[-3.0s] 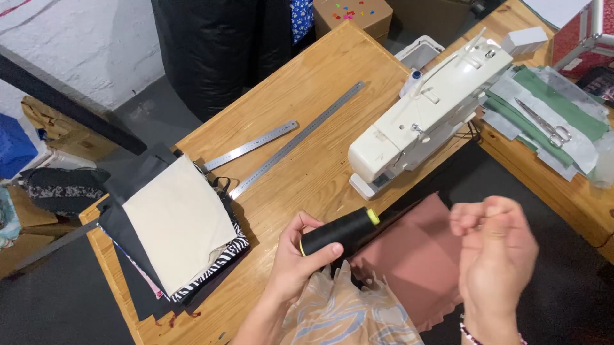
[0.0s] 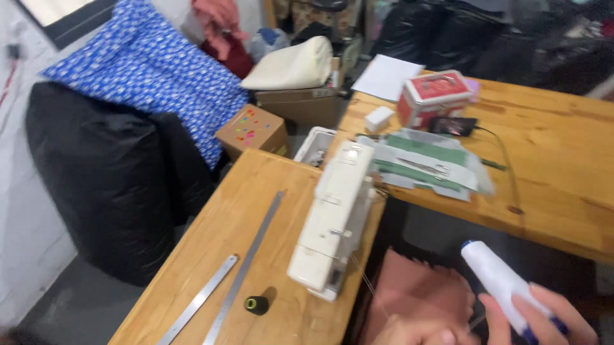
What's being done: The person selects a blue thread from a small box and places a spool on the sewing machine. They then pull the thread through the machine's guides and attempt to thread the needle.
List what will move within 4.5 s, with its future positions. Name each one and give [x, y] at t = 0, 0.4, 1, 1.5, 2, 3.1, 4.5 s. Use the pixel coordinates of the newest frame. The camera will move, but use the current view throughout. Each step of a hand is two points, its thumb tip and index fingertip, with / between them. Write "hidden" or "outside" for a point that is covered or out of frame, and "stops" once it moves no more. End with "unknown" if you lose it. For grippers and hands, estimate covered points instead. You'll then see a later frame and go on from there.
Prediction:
white thread cone with blue core: [507, 286] outside outside outside outside outside [538, 161]
left hand: [444, 327]/[457, 300] outside outside outside outside outside outside
right hand: [497, 296]/[544, 302] outside outside outside outside outside [533, 167]/[538, 157]

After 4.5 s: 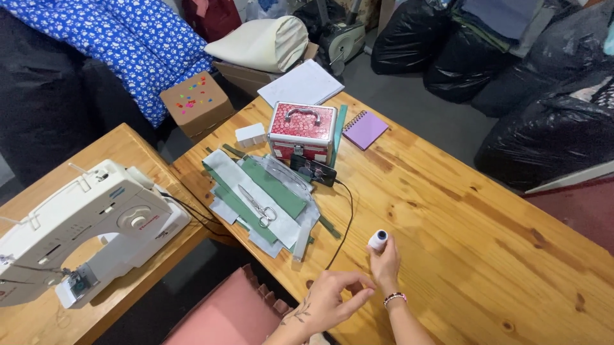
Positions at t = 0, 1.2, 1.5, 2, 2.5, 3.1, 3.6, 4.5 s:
small white bobbin box: [250, 136] [250, 136] [250, 136] [250, 136] [252, 134] [313, 220] [424, 276] [431, 313]
left hand: [372, 289]/[375, 293] [291, 155]/[292, 155] [296, 151]/[290, 163] [288, 155]/[289, 156] [258, 136]/[246, 125] [320, 230]/[306, 212] [427, 296]/[419, 260] [443, 333]/[430, 294]
right hand: [369, 247]/[381, 238] [341, 195]/[337, 189] [315, 155]/[315, 134] [320, 151]/[317, 134] [319, 155]/[316, 133] [330, 222]/[333, 197] [401, 304]/[450, 272] [413, 325]/[454, 310]

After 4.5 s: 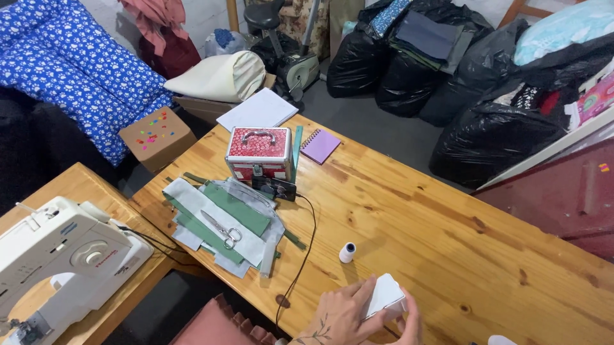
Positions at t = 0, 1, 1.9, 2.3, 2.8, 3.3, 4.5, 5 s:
small white bobbin box: [384, 298] [365, 267] [372, 295] [375, 294] [371, 298] [368, 294] [361, 307] [363, 304]
left hand: [390, 311]/[380, 280] [343, 243]/[357, 248] [353, 278]/[371, 280] [353, 278]/[372, 283] [355, 283]/[375, 293] [346, 283]/[362, 287] [342, 286]/[354, 289] [339, 286]/[353, 289]
right hand: [370, 313]/[402, 292] [395, 296]/[420, 270] [394, 302]/[392, 287] [388, 308]/[388, 305] [400, 298]/[387, 283] [399, 302]/[389, 295] [388, 328]/[382, 310] [401, 329]/[399, 315]

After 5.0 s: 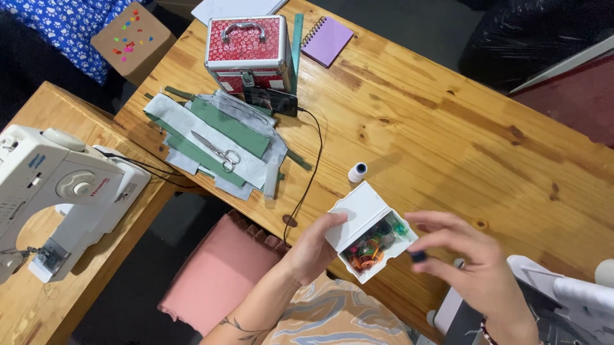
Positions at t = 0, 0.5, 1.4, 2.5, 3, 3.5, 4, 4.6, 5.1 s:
black thread bobbin: hidden hidden hidden [397, 241] [421, 235] [416, 241] hidden hidden hidden
left hand: [343, 216]/[360, 217] [338, 214]/[359, 214] [339, 225]/[358, 226] [329, 222]/[350, 217] [333, 226]/[351, 223] stops
right hand: [415, 264]/[413, 251] [395, 233]/[395, 231] [379, 224]/[382, 218] [411, 247]/[410, 247] [421, 243]/[442, 231] [410, 244]/[434, 244] [409, 248]/[390, 255] [399, 246]/[370, 231] [397, 256]/[367, 238]

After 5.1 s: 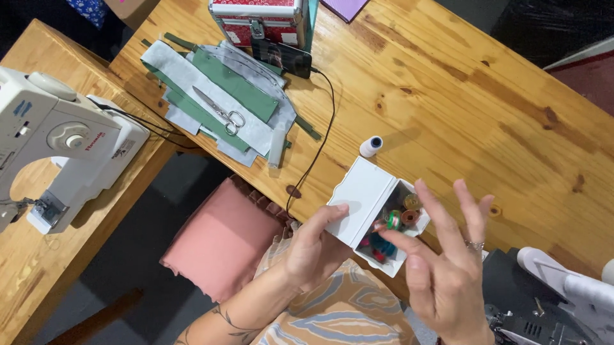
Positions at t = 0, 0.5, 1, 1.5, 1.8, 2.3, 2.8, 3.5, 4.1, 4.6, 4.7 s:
small white bobbin box: [378, 218] [373, 221] [374, 222] [371, 223] [372, 225] [369, 226] [377, 231] [384, 239] [386, 234] [382, 235] [380, 237]
left hand: [346, 207]/[373, 208] [348, 210]/[373, 211] [348, 210]/[376, 210] [347, 211]/[371, 215] [351, 214]/[371, 225] [350, 217]/[372, 227] [354, 221]/[378, 231] [350, 225]/[378, 221] [348, 221]/[375, 214] [328, 194]/[380, 208] [351, 209]/[385, 194]
right hand: [416, 254]/[380, 228] [398, 245]/[383, 240] [395, 257]/[377, 243] [394, 257]/[381, 247] [398, 261]/[390, 254] [398, 274]/[393, 263] [410, 247]/[399, 237] [452, 257]/[443, 235] [429, 263]/[403, 245] [430, 251]/[444, 215] [413, 250]/[442, 208]

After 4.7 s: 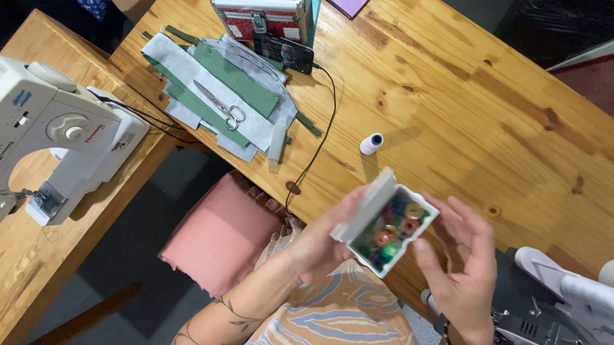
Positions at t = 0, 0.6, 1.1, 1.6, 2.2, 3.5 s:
small white bobbin box: [386, 226] [381, 202] [388, 184] [394, 184] [394, 184] hidden
dark blue thread bobbin: hidden [399, 199] [392, 208] [399, 212] [396, 216] outside
left hand: [354, 203]/[388, 189] [386, 212]/[376, 174] [379, 185]/[375, 168] [363, 199]/[352, 180] [385, 215]/[387, 213] outside
right hand: [414, 245]/[446, 204] [415, 208]/[422, 188] [384, 209]/[390, 199] [389, 212]/[398, 208] [391, 216]/[395, 205] outside

